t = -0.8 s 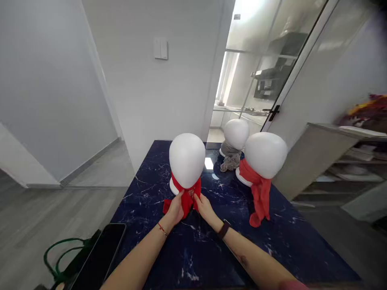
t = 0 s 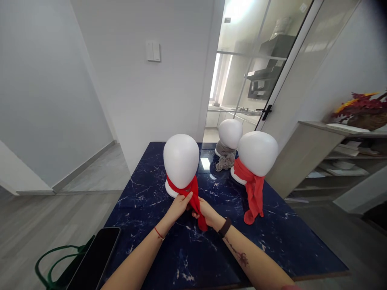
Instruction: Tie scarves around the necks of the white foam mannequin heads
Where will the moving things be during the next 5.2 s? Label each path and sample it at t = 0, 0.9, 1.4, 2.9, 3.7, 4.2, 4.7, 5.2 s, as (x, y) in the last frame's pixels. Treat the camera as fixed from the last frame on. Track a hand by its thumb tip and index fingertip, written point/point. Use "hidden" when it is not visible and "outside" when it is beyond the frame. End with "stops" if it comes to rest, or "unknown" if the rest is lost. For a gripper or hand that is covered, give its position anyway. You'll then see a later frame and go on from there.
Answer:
white foam mannequin head: (181, 163) (181, 163) (181, 163) (181, 163) (181, 163) (181, 163) (180, 163) (256, 183)
bright red scarf: (190, 193) (189, 190) (190, 188) (190, 190) (188, 187) (189, 188) (185, 188) (246, 213)
left hand: (193, 191)/(193, 207) (199, 198)/(199, 196) (197, 199)/(199, 196) (192, 202)/(195, 202) (189, 202)/(194, 200) (168, 183)/(165, 174) (170, 178)/(173, 173) (235, 220)/(231, 199)
right hand: (189, 198)/(187, 199) (196, 197)/(196, 194) unknown

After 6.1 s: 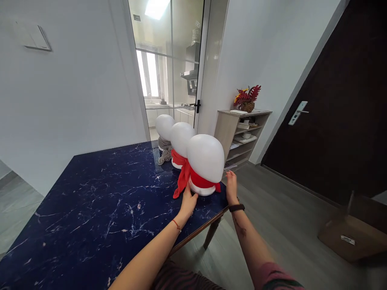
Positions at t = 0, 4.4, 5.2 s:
left hand: (196, 194)/(193, 179) (114, 289)/(119, 273) (112, 250)/(110, 261)
right hand: (226, 172)/(223, 170) (103, 245)/(104, 239) (107, 243)/(104, 239)

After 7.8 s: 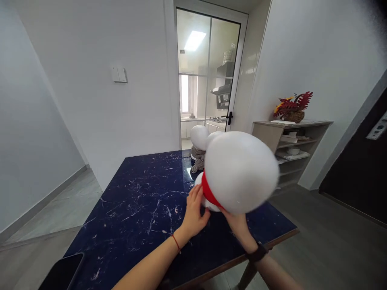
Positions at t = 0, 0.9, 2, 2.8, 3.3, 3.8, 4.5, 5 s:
white foam mannequin head: (236, 173) (157, 164) stops
bright red scarf: (209, 193) (163, 184) (166, 182) (166, 183) (167, 183) (167, 183) (166, 184) (162, 188)
left hand: (206, 209)/(204, 187) (152, 186)/(150, 176) (168, 194)/(172, 185) (167, 193)/(166, 189) (165, 194)/(168, 192) (166, 194)/(169, 191) (165, 194)/(168, 192) (146, 193)/(147, 191)
right hand: (212, 202)/(219, 192) (161, 189)/(170, 174) (172, 180)/(172, 180) (173, 179)/(172, 179) (177, 180)/(173, 179) (176, 182)/(172, 180) (177, 181)/(174, 180) (185, 176)/(185, 172)

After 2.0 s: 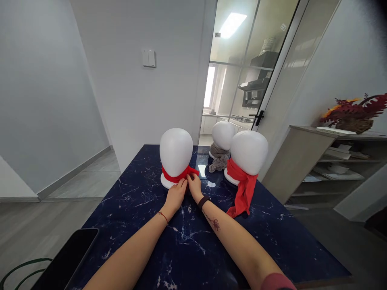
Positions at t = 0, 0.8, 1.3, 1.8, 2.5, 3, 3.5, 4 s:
left hand: (183, 188)/(187, 180) (182, 188)/(181, 183) (180, 188)/(182, 186) (181, 188)/(184, 186) (179, 188)/(183, 186) (160, 182)/(162, 181) (163, 186)/(160, 174) (165, 184)/(164, 168)
right hand: (188, 174)/(187, 174) (189, 174)/(188, 174) (193, 176)/(189, 174) (192, 178)/(188, 175) (193, 177)/(190, 175) (202, 173)/(202, 169) (188, 180)/(192, 167) (178, 184)/(187, 167)

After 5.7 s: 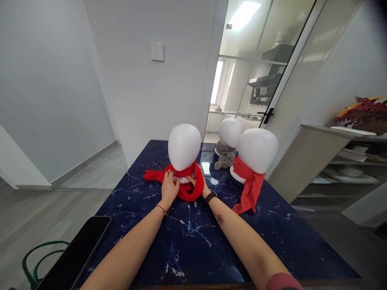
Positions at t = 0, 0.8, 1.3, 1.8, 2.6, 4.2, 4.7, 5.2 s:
white foam mannequin head: (184, 151) (184, 151) (184, 151) (184, 151) (185, 151) (185, 151) (185, 152) (195, 150)
right hand: (187, 176)/(194, 163) (205, 167)/(205, 167) (192, 176)/(193, 167) (180, 178)/(194, 162) (180, 178)/(193, 161) (184, 177)/(194, 162) (185, 176)/(195, 161) (188, 173)/(198, 162)

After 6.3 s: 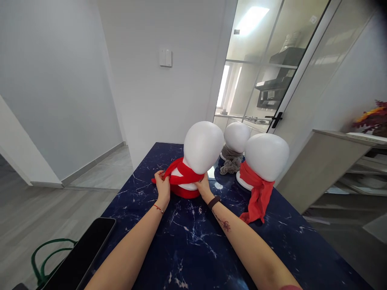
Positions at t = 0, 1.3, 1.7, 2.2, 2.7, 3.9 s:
white foam mannequin head: (200, 153) (201, 152) (188, 150) (175, 146) (179, 146) (203, 147)
bright red scarf: (184, 178) (190, 185) (191, 184) (189, 181) (184, 182) (185, 182)
left hand: (167, 176)/(164, 171) (185, 178)/(183, 172) (179, 176)/(177, 170) (172, 173)/(172, 169) (177, 174)/(175, 168) (172, 173)/(175, 174)
right hand: (191, 179)/(200, 166) (190, 178)/(200, 166) (195, 175)/(199, 166) (201, 175)/(203, 169) (197, 170)/(192, 171) (205, 171)/(203, 170)

